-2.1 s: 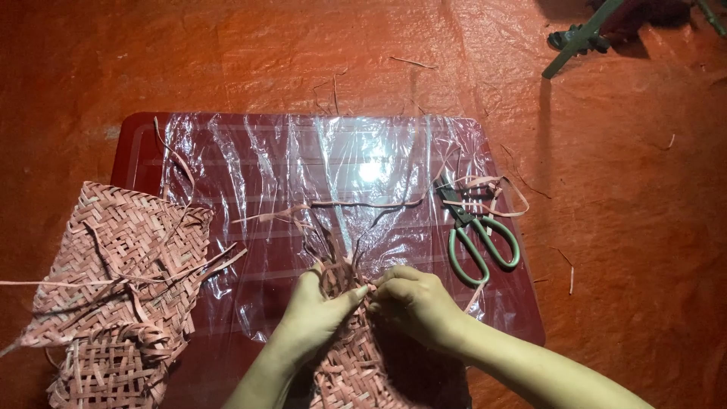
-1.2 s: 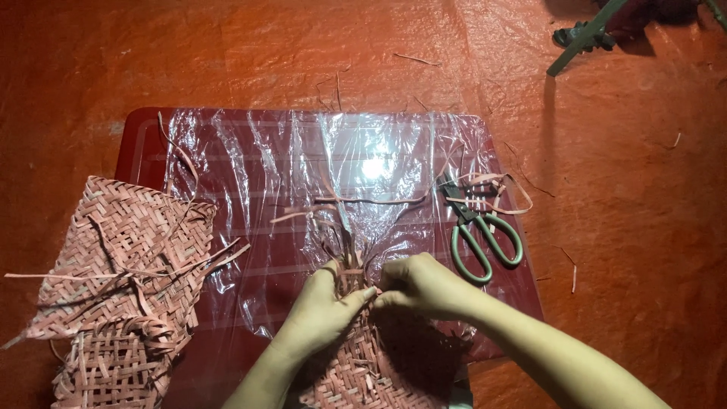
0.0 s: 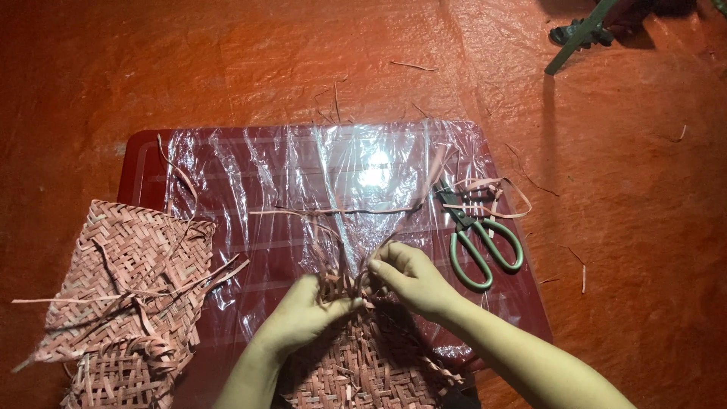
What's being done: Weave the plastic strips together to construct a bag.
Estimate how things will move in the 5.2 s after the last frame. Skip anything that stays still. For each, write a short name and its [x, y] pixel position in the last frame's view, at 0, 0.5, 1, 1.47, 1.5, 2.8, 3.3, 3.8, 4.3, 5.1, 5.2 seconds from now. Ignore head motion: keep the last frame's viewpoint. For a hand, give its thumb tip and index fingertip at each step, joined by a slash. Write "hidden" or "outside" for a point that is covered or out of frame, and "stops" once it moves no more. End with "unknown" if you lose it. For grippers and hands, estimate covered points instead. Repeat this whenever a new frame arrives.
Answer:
pink woven plastic-strip bag panel: [358, 359] [357, 357] [351, 358] [342, 362] [342, 362] [352, 369] stops
left hand: [358, 305]/[356, 308] [353, 301]/[349, 309] [354, 291]/[350, 290] [350, 294]/[353, 287] [347, 295]/[351, 290] [354, 281]/[353, 258] [343, 297]/[348, 299] [351, 307]/[354, 301] [327, 295]/[332, 288] [340, 287]/[331, 298] [340, 288]/[333, 300]
right hand: [371, 266]/[369, 271] [380, 262]/[382, 263] [373, 318]/[378, 310] [369, 309]/[366, 297] [370, 307]/[367, 296] [361, 321]/[362, 319] [361, 309]/[365, 313] [358, 292]/[351, 284] [358, 295]/[355, 297] [364, 297]/[351, 292] [368, 294]/[357, 289]

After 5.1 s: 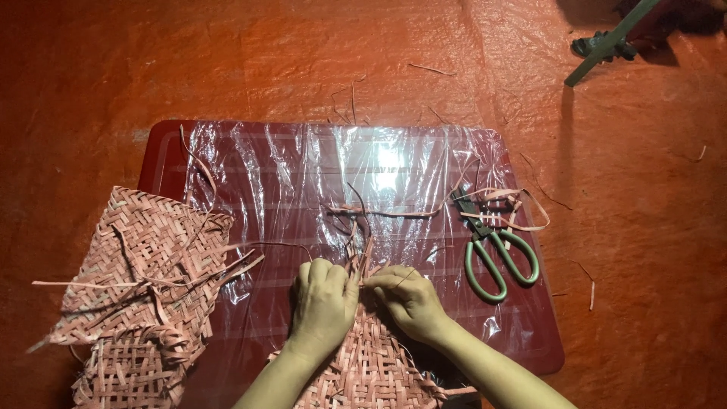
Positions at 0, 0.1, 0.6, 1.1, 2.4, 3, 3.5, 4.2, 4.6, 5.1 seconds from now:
left hand: [355, 278]/[345, 289] [355, 280]/[346, 291] [353, 280]/[345, 287] [356, 279]/[345, 286] [289, 260]/[279, 243] [363, 280]/[356, 282] [361, 284]/[350, 285] stops
right hand: [378, 289]/[367, 283] [383, 287]/[373, 281] [371, 310]/[375, 299] [360, 296]/[367, 293] [381, 287]/[382, 292] [380, 292]/[377, 293] [373, 307]/[372, 303] [375, 302]/[377, 300] [372, 302]/[374, 295] [375, 303]/[371, 281]

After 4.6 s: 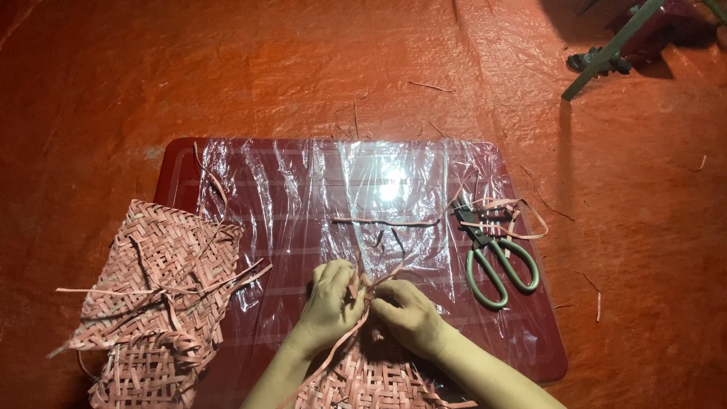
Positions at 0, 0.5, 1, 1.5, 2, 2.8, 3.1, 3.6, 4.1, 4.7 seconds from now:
left hand: [361, 291]/[356, 293] [358, 291]/[353, 291] [363, 292]/[350, 293] [346, 291]/[350, 261] [367, 301]/[363, 303] [361, 306]/[373, 296] [367, 303]/[369, 303] [378, 303]/[370, 293] [360, 301]/[353, 304] [366, 302]/[364, 302]
right hand: [372, 305]/[373, 298] [374, 307]/[371, 286] [378, 307]/[380, 308] [380, 297]/[376, 297] [380, 289]/[379, 287] [376, 297]/[372, 294] [379, 289]/[377, 294] [380, 290]/[376, 294] [395, 278]/[399, 275] [368, 297]/[370, 292]

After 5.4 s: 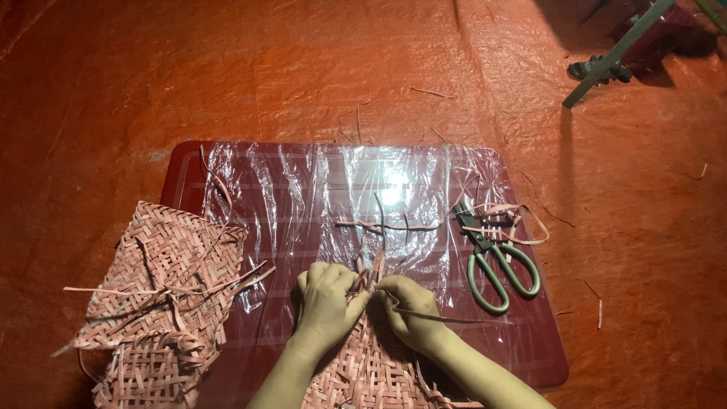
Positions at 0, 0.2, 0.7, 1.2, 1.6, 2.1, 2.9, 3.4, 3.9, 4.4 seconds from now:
right hand: [384, 293]/[377, 289] [385, 294]/[377, 289] [387, 298]/[373, 291] [370, 304]/[371, 293] [380, 293]/[378, 287] [381, 289]/[376, 286] stops

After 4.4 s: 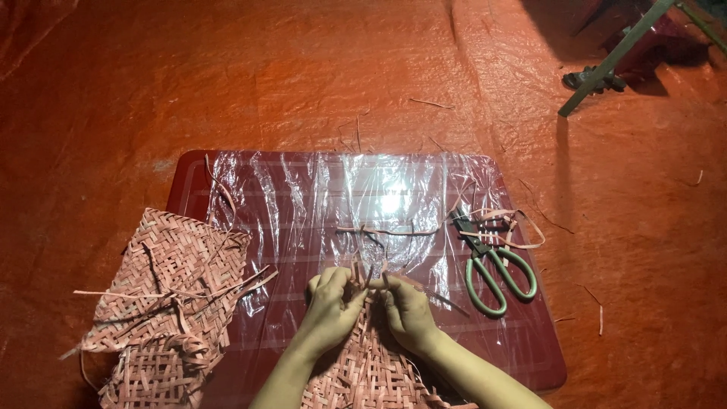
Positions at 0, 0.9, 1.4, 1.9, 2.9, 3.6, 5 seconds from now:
left hand: [363, 296]/[358, 297] [363, 297]/[361, 289] [356, 296]/[351, 287] [357, 304]/[365, 277] [338, 294]/[338, 305] [339, 295]/[337, 304] [353, 295]/[355, 287]
right hand: [384, 293]/[374, 285] [379, 289]/[375, 284] [377, 292]/[369, 289] [386, 296]/[372, 290] [378, 285]/[375, 285] [364, 316]/[374, 292] [377, 299]/[368, 296]

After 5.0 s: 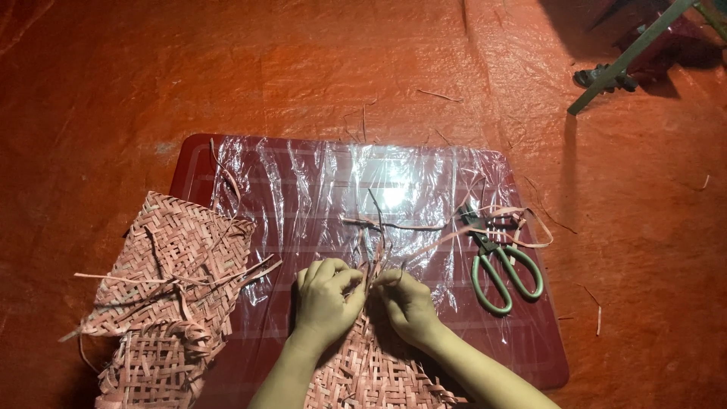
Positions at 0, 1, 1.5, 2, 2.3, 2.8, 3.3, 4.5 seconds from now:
pink woven plastic-strip bag panel: [368, 361] [365, 364] [355, 364] stops
left hand: [360, 286]/[362, 278] [361, 288]/[362, 287] [361, 303]/[344, 304] [352, 293]/[354, 305] [346, 295]/[355, 303] [350, 285]/[353, 298] [353, 287]/[353, 292] [350, 287]/[343, 302]
right hand: [384, 291]/[376, 288] [380, 291]/[373, 291] [375, 293]/[371, 289] [372, 299]/[370, 297] [370, 299]/[361, 289] [368, 293]/[363, 295] [374, 289]/[367, 282] [367, 288]/[367, 287]

